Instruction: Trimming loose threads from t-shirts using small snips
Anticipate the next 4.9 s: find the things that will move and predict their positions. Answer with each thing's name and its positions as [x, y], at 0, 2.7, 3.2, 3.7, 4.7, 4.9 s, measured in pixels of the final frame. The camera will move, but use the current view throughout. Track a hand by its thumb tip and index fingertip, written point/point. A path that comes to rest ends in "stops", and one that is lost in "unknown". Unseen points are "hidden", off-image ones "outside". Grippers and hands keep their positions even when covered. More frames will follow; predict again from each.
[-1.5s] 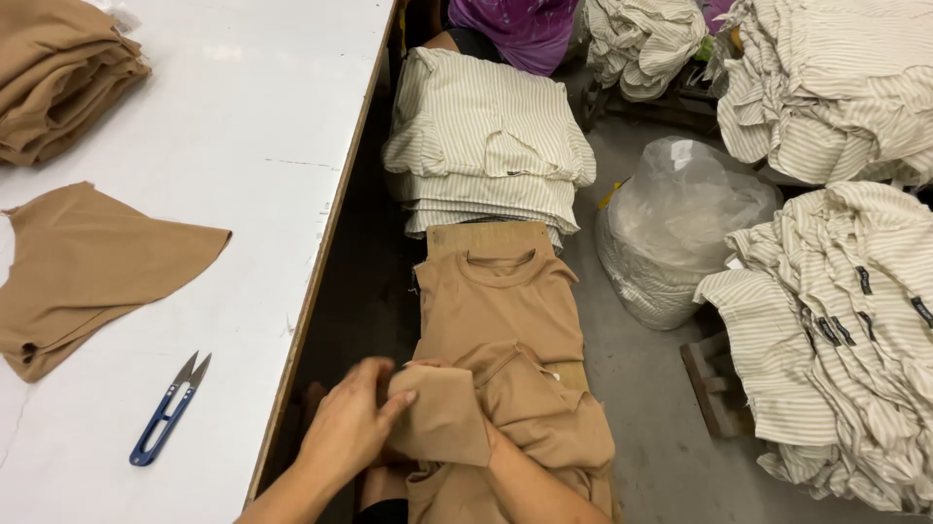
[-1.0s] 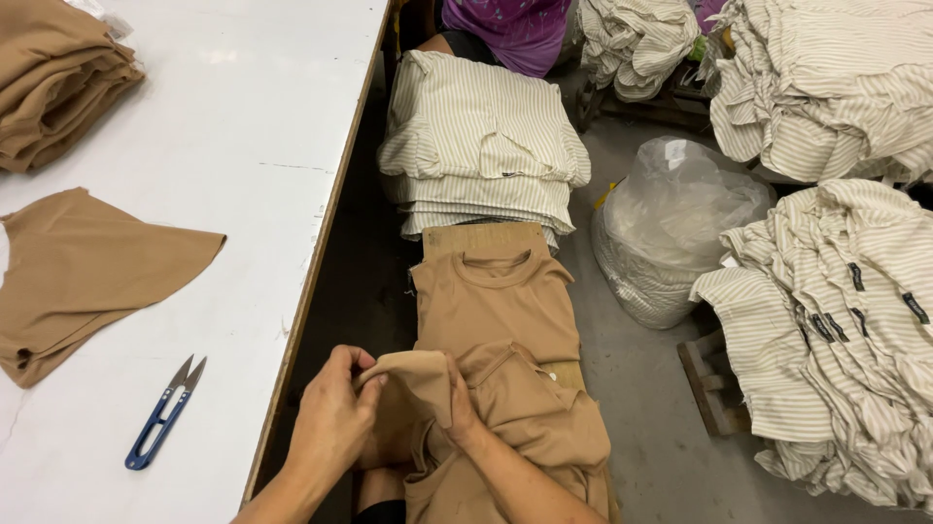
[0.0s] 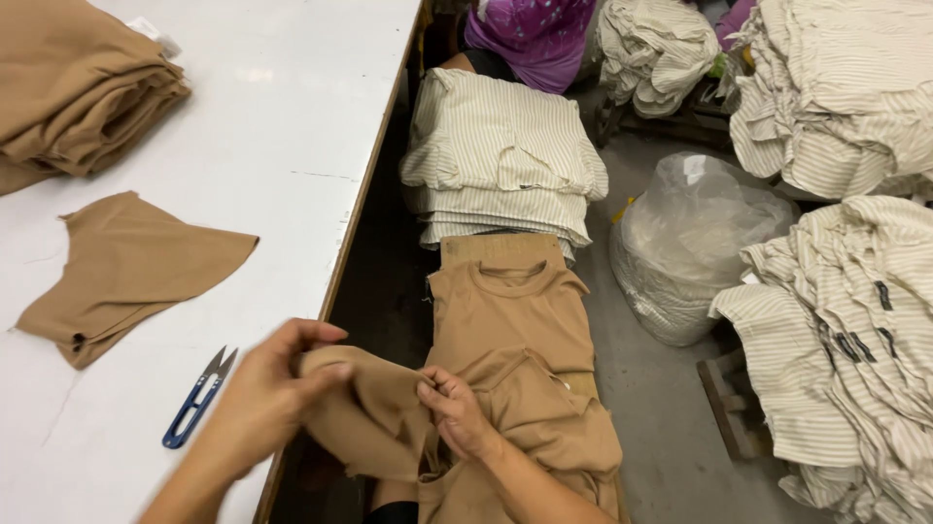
blue thread snips: [198, 399] [219, 349] [219, 346] [218, 350] [211, 367] [211, 367]
tan fabric sleeve piece: [370, 412] [107, 505] stops
tan t-shirt: [539, 434] [539, 434] [539, 434] [539, 434] [526, 480] [479, 471]
left hand: [344, 369]/[339, 343] [239, 346]/[212, 342] [238, 339]/[211, 337] [247, 346]/[212, 336] [430, 452]/[432, 392] [431, 463]/[426, 442]

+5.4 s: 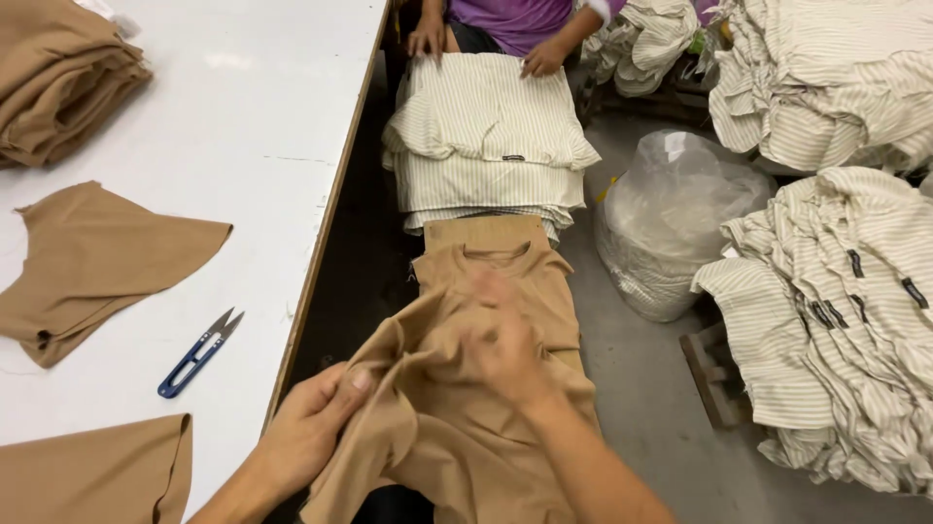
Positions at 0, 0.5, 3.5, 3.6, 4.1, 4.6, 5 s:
blue thread snips: [200, 355] [200, 355] [200, 355] [200, 355] [200, 355] [232, 337] [320, 353]
tan fabric sleeve piece: [90, 477] [90, 477] [128, 457] [111, 483] [142, 466] [87, 424] [87, 424]
tan t-shirt: [452, 422] [446, 475] [528, 461] [521, 470] [528, 472] [512, 468] [515, 453]
left hand: [365, 379]/[378, 391] [400, 487]/[413, 447] [104, 341]/[84, 368] [123, 343]/[104, 371] [86, 383]/[91, 344] [224, 349]/[221, 329] [345, 343]/[356, 322]
right hand: [452, 328]/[454, 293] [529, 493]/[497, 456] [562, 428]/[573, 433] [557, 431]/[562, 433] [565, 428]/[568, 431] [539, 429]/[549, 441] [550, 387]/[546, 398]

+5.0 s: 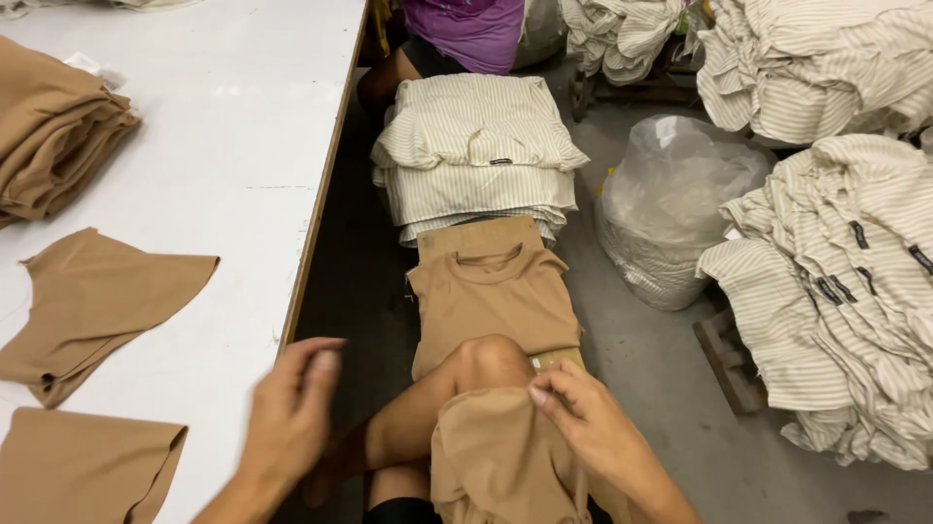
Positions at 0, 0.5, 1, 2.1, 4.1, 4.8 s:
blue thread snips: [307, 376] [406, 387] [381, 364] [385, 368] hidden hidden
tan t-shirt: [503, 460] [469, 443] [446, 428] [446, 434] [544, 486] [458, 462]
left hand: [327, 365]/[340, 343] [439, 399]/[409, 410] [412, 366]/[400, 377] [415, 373]/[392, 389] [502, 470]/[465, 508] [375, 432]/[378, 425]
right hand: [534, 391]/[532, 403] [467, 386]/[479, 392] [447, 387]/[452, 385] [436, 381]/[441, 381] unknown

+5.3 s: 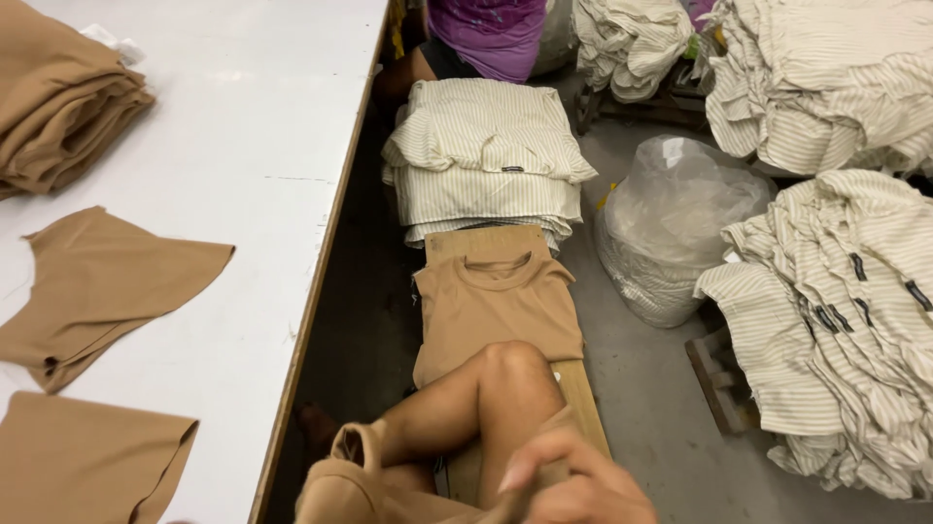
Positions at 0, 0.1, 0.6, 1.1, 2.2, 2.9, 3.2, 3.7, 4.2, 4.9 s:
blue thread snips: hidden hidden hidden hidden hidden [396, 366] [386, 358] [368, 340] [373, 342] [372, 331]
tan t-shirt: [423, 504] [464, 500] [530, 473] [501, 470] [534, 481] [480, 440] [469, 439] [438, 434] [436, 445] [436, 450]
right hand: [541, 523]/outside [566, 523]/outside [471, 517]/[458, 502] [528, 483]/[520, 476] [635, 508]/[615, 500] [478, 358]/[464, 345] [462, 364]/[453, 358] [423, 332]/[421, 339] [429, 375]/[422, 374] [415, 349]/[408, 347]

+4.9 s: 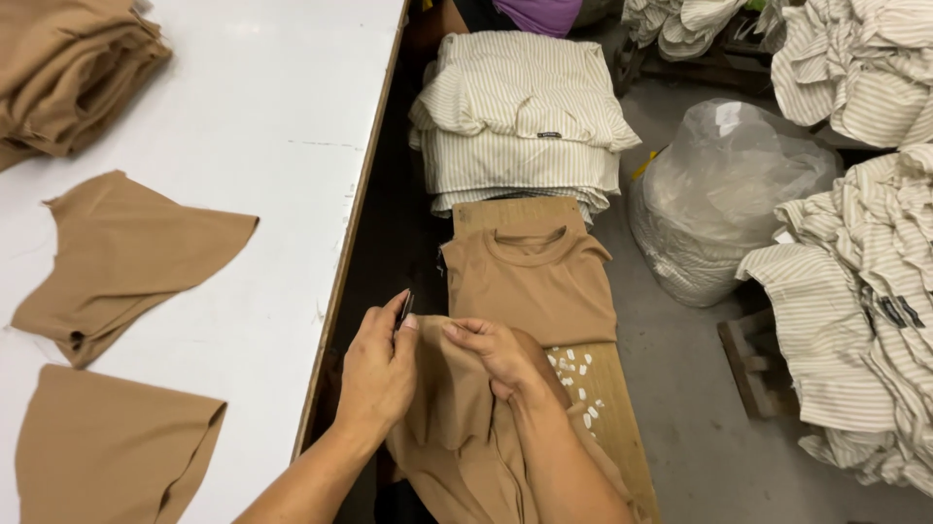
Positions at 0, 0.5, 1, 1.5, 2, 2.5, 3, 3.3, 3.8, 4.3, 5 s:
blue thread snips: [402, 313] [436, 360] [440, 362] [441, 361] [442, 361] [439, 362] [438, 360] [439, 359] [443, 356] [441, 347] [445, 345]
tan t-shirt: [466, 437] [479, 483] [483, 468] [482, 469] [482, 469] [481, 471] [482, 471] [482, 469] [483, 471] [487, 472] [492, 479]
left hand: [410, 318]/[405, 290] [445, 369]/[434, 328] [447, 373]/[433, 337] [448, 373]/[434, 336] [447, 372]/[434, 336] [445, 374]/[433, 340] [444, 370]/[433, 338] [446, 370]/[432, 335] [450, 370]/[434, 330] [449, 361]/[438, 316] [452, 364]/[444, 317]
right hand: [445, 330]/[438, 327] [451, 350]/[447, 343] [453, 349]/[445, 338] [454, 351]/[442, 340] [451, 352]/[439, 340] [448, 351]/[437, 340] [449, 354]/[439, 345] [447, 353]/[436, 345] [445, 359]/[437, 350] [457, 355]/[446, 353] [459, 363]/[455, 348]

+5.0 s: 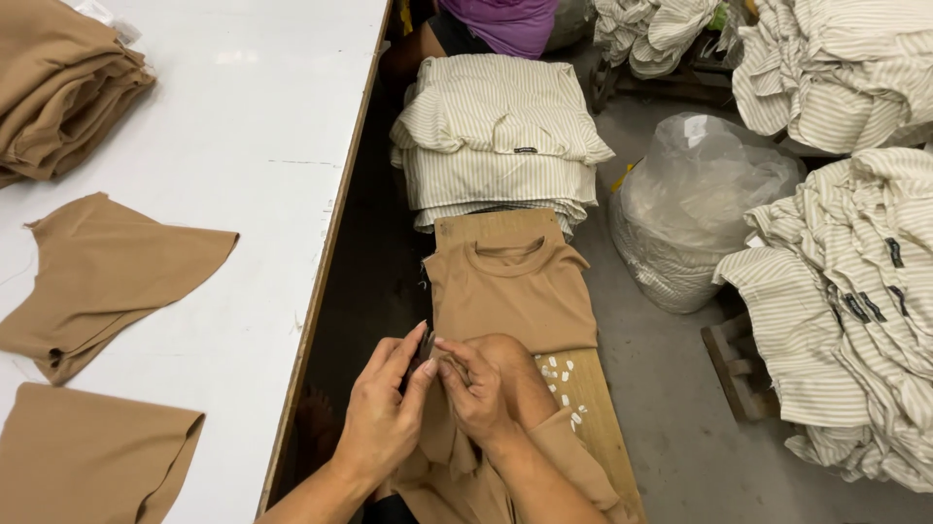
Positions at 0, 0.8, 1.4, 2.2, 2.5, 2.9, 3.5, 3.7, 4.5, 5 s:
blue thread snips: [424, 348] [390, 356] [403, 353] [419, 371] [416, 366] [419, 370] [410, 370] [411, 373] [424, 371] [397, 352]
tan t-shirt: [474, 477] [466, 485] [461, 494] [470, 479] [471, 480] [471, 478] [474, 478] [476, 477] [473, 478] [472, 488]
left hand: [431, 366]/[424, 321] [418, 355]/[417, 349] [418, 358]/[415, 368] [424, 376]/[417, 380] [435, 374]/[419, 384] [424, 383]/[417, 388] [430, 372]/[432, 360] [438, 378]/[438, 371] [428, 377]/[424, 369] [416, 348]/[414, 345]
right hand: [441, 366]/[437, 352] [455, 354]/[453, 349] [432, 372]/[432, 367] [436, 375]/[435, 373] [443, 363]/[440, 364] [442, 359]/[440, 360] [440, 358]/[436, 364] [440, 358]/[438, 365] [437, 362]/[433, 369] [454, 353]/[447, 359]

